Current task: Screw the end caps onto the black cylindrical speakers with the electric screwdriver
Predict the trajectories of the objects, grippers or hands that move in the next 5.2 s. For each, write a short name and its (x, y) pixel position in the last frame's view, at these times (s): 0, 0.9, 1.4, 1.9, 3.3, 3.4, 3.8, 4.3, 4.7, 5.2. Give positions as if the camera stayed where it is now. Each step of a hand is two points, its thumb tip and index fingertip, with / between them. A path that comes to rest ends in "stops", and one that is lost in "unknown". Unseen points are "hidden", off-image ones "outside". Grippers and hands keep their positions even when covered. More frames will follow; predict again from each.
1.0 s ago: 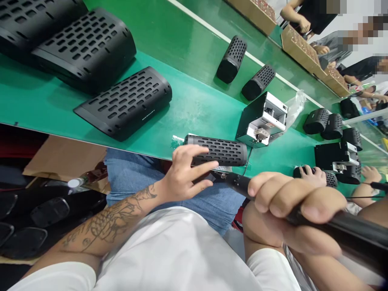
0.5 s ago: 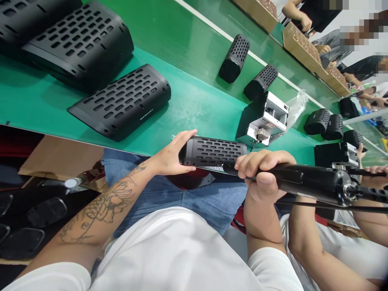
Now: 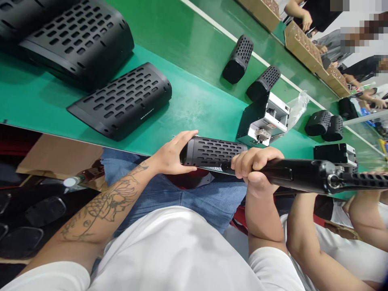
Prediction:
black cylindrical speaker: (214, 153) (212, 153) (210, 153) (209, 151) (212, 152) (208, 157) (213, 162) (215, 150) stops
black electric screwdriver: (285, 173) (314, 132) (273, 179) (244, 169) (349, 181) outside (329, 127) (323, 141) (321, 172) (310, 167)
left hand: (194, 167)/(199, 131) (194, 165)/(197, 134) (196, 168)/(199, 134) (197, 168)/(200, 131) (201, 175)/(186, 143) (202, 186)/(188, 161) (205, 176)/(231, 166) (205, 162)/(221, 138) stops
right hand: (242, 178)/(254, 175) (317, 118)/(306, 127) (222, 181)/(235, 169) (195, 175)/(218, 167) (349, 214)/(307, 158) outside (344, 122)/(319, 117) (340, 138)/(314, 130) (327, 189)/(297, 158) (304, 178)/(281, 161)

